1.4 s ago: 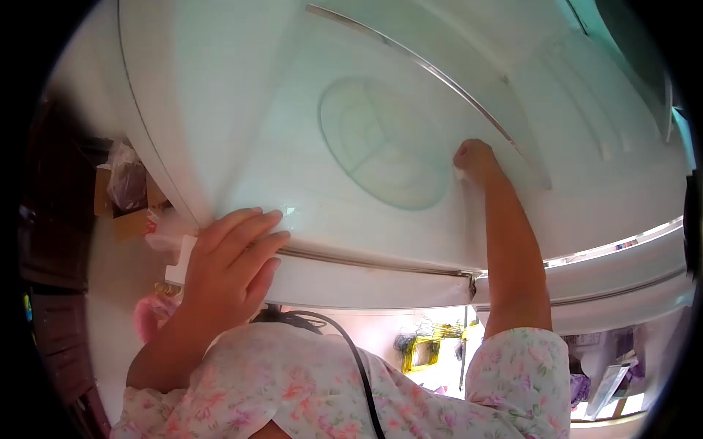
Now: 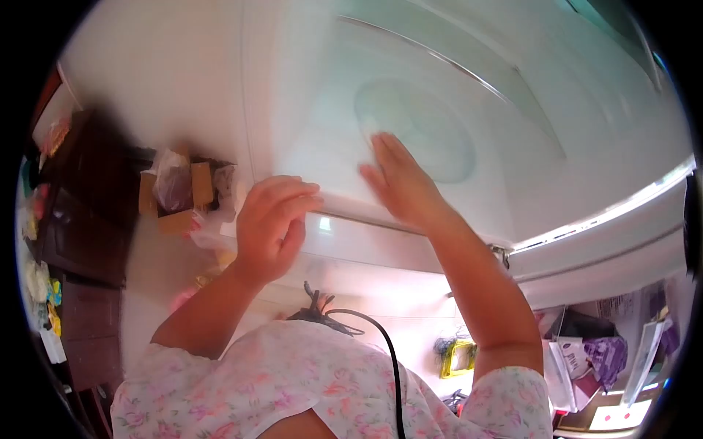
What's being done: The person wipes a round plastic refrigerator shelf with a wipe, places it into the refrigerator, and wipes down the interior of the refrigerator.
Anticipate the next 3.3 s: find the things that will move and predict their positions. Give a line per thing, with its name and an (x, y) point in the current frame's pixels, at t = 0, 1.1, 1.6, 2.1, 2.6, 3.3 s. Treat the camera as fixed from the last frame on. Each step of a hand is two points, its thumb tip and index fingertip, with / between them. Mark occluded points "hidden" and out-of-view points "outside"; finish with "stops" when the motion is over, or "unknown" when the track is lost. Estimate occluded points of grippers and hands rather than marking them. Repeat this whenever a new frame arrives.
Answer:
small white wipe: (372, 140) (473, 189) (488, 187) (500, 186) (510, 187) (524, 188)
left hand: (295, 214)/(315, 203) (338, 217)/(359, 202) (487, 240)/(489, 208) (495, 187)/(490, 179) (565, 205)/(557, 184) (543, 186)/(512, 177)
right hand: (367, 164)/(378, 137) (471, 197)/(480, 183) (460, 324)/(454, 320) (466, 359)/(462, 357) (470, 353)/(466, 350) (462, 360)/(459, 357)

